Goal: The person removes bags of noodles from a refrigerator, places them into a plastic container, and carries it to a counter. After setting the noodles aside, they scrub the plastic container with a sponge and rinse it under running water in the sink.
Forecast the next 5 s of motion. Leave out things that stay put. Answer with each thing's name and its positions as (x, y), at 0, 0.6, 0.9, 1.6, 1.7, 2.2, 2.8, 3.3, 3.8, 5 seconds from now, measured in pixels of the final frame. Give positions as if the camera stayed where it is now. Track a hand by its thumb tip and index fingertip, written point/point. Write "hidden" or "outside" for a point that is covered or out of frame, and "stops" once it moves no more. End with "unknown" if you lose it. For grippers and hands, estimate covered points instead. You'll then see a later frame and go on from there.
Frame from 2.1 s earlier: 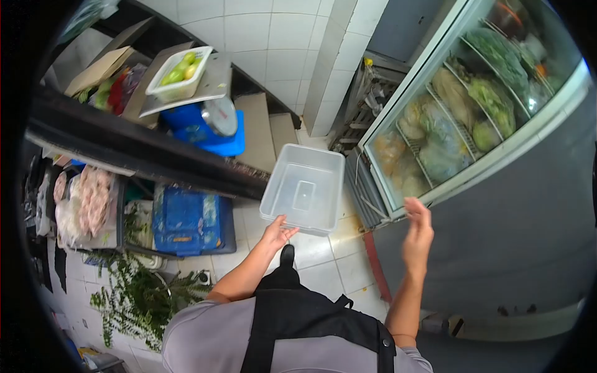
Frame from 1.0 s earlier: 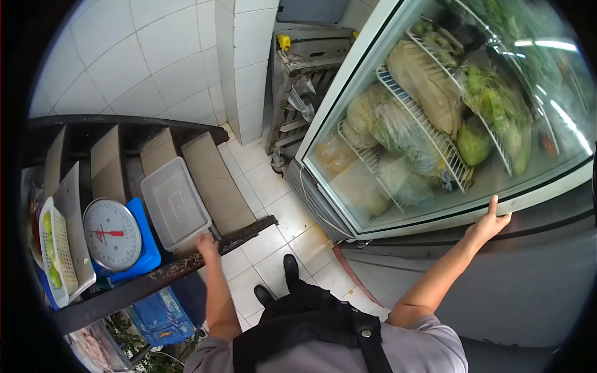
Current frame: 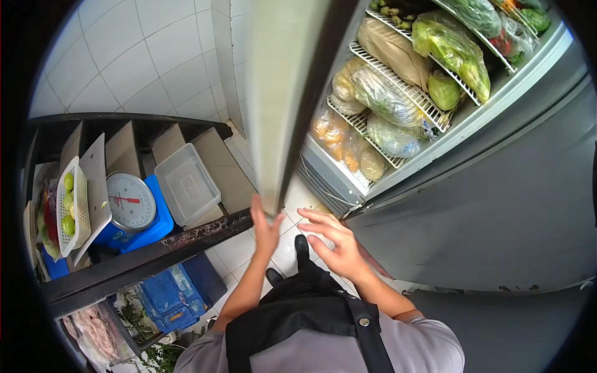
glass refrigerator door: (289, 84) (215, 112) (230, 118) (246, 111) (246, 111) (253, 101) stops
clear bag of noodles: (372, 164) (372, 164) (372, 164) hidden hidden hidden hidden hidden hidden (322, 170)
small clear bag of orange food: (352, 154) (352, 154) (352, 154) (352, 154) (352, 154) (352, 154) (351, 149) (348, 152) (335, 157) (361, 158)
left hand: (282, 216)/(257, 198) (205, 180)/(201, 178) (196, 162)/(188, 161) (250, 168)/(247, 160) (277, 171)/(279, 164) (273, 119)/(258, 108) (354, 150)/(344, 146) (340, 149)/(341, 145) (324, 147)/(329, 147) (332, 154)/(330, 153)
right hand: (314, 237)/(306, 223) (366, 155)/(377, 150) unknown

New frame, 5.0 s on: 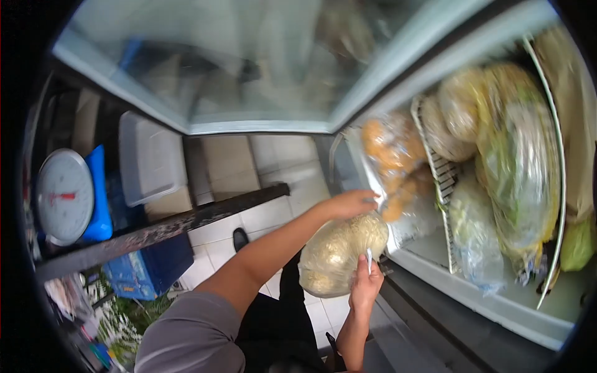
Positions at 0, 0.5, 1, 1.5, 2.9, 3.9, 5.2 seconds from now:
clear plastic container: (152, 160) (152, 160) (152, 160) (152, 160) (152, 160) (152, 160) (154, 144)
glass refrigerator door: (261, 61) (261, 61) (261, 61) (261, 61) (238, 139) (446, 120) (424, 110)
clear bag of noodles: (341, 253) (186, 218) (116, 152) (148, 146) stops
left hand: (375, 210)/(374, 197) (150, 238)/(170, 227) (84, 185)/(80, 169) (143, 187)/(124, 171) (196, 301)/(196, 291) (161, 312)/(160, 300) (128, 183)/(119, 176)
right hand: (363, 257)/(356, 264) (134, 252)/(149, 258) (88, 128)/(91, 133) (150, 183)/(146, 167) (82, 240)/(63, 233) (165, 299)/(189, 274) (178, 142)/(182, 139)

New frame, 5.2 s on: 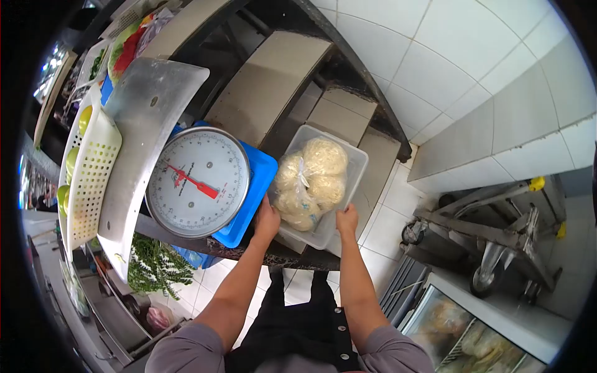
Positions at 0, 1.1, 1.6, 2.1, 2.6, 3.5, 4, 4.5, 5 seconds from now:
clear plastic container: (315, 186) (302, 307) (175, 358) (127, 336) (93, 304) (62, 225) (55, 195) (52, 182) (50, 184)
clear bag of noodles: (309, 183) (286, 317) (165, 370) (120, 343) (87, 309) (57, 228) (51, 197) (49, 184) (47, 186)
left hand: (274, 208)/(266, 190) (256, 338)/(254, 336) outside (128, 369)/(130, 370) (91, 330)/(92, 332) (54, 244)/(55, 245) (47, 212)/(48, 213) (47, 196)/(47, 197) (44, 194)/(44, 196)
right hand: (340, 210)/(343, 208) (336, 338)/(334, 332) outside/(179, 371) (121, 341)/(117, 337) (86, 304)/(84, 302) (56, 222)/(55, 220) (51, 191)/(51, 189) (49, 174)/(49, 173) (48, 175)/(47, 175)

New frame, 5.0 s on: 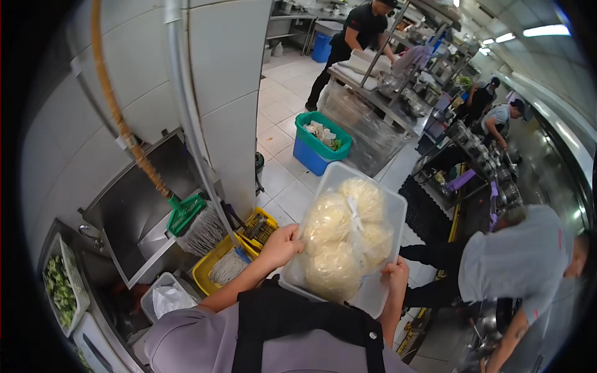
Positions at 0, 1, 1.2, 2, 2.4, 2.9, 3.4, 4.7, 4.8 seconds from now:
clear plastic container: (344, 240) (305, 67) (294, 55) (282, 28) (296, 27) (319, 23) (336, 22) (373, 28) (374, 28)
clear bag of noodles: (345, 237) (305, 66) (293, 54) (281, 28) (296, 27) (319, 23) (336, 22) (373, 28) (374, 28)
left hand: (303, 247)/(294, 245) (288, 72)/(285, 72) (276, 62)/(274, 62) (269, 29)/(268, 28) (283, 26)/(282, 25) (309, 21)/(309, 21) (326, 20)/(328, 20) (367, 25)/(366, 26) (368, 26)/(367, 26)
right hand: (384, 267)/(386, 261) (330, 74)/(329, 72) (318, 60)/(317, 58) (296, 32)/(296, 32) (308, 34)/(309, 33) (328, 29)/(329, 29) (344, 27)/(345, 27) (379, 33)/(380, 32) (380, 32)/(381, 32)

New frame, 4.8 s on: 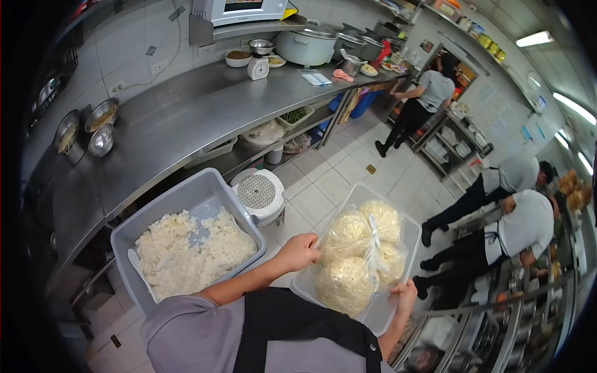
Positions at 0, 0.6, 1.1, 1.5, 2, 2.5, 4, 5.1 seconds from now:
clear plastic container: (358, 259) (334, 141) (269, 106) (240, 92) (237, 87) (224, 112) (239, 336) hidden
clear bag of noodles: (361, 255) (323, 149) (262, 115) (243, 79) (235, 85) (242, 55) (241, 86) (241, 86)
left hand: (318, 257)/(310, 252) (308, 157)/(307, 154) (257, 125)/(254, 123) (229, 106)/(226, 106) (228, 106)/(226, 111) (222, 128)/(214, 132) (300, 372)/outside unknown
right hand: (393, 288)/(398, 282) (365, 145)/(363, 141) (292, 103)/(291, 102) (254, 69)/(248, 58) (227, 70)/(229, 67) (245, 28)/(251, 24) (235, 284)/(211, 288) (71, 310)/(73, 306)

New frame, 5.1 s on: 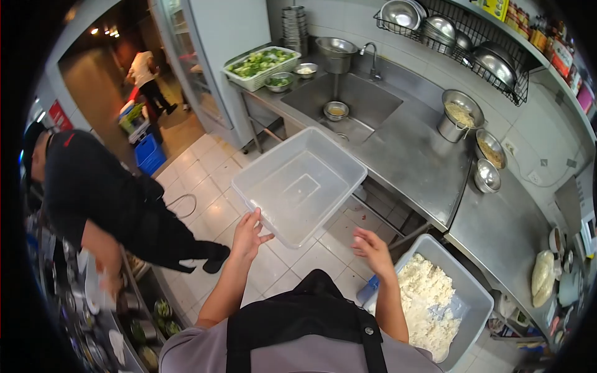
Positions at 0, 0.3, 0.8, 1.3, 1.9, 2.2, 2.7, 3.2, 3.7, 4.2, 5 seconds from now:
clear plastic container: (300, 187) (308, 116) (322, 83) (324, 94) (333, 98) (332, 102) (337, 96) (334, 76) (332, 90) (325, 96) (326, 91)
steel colander with noodle scraps: (337, 47) (337, 47) (337, 47) (334, 45) (331, 40) (332, 68) (358, 94) (344, 125) hidden hidden hidden
left hand: (258, 211)/(261, 215) (273, 129)/(276, 134) (308, 87)/(308, 92) (319, 95)/(320, 100) (324, 101)/(324, 106) (326, 100)/(326, 103) (328, 101)/(326, 100) (322, 82)/(318, 81) (319, 93)/(314, 96) (316, 97)/(311, 100) (317, 93)/(313, 96)
right hand: (359, 239)/(357, 230) (395, 164)/(392, 162) (333, 58)/(340, 59) (342, 52)/(341, 54) (343, 46)/(342, 47) (349, 70)/(352, 71) (371, 102)/(380, 100) (357, 131)/(364, 130) (354, 84)/(356, 88) (332, 67)/(334, 60) (335, 53)/(335, 52)

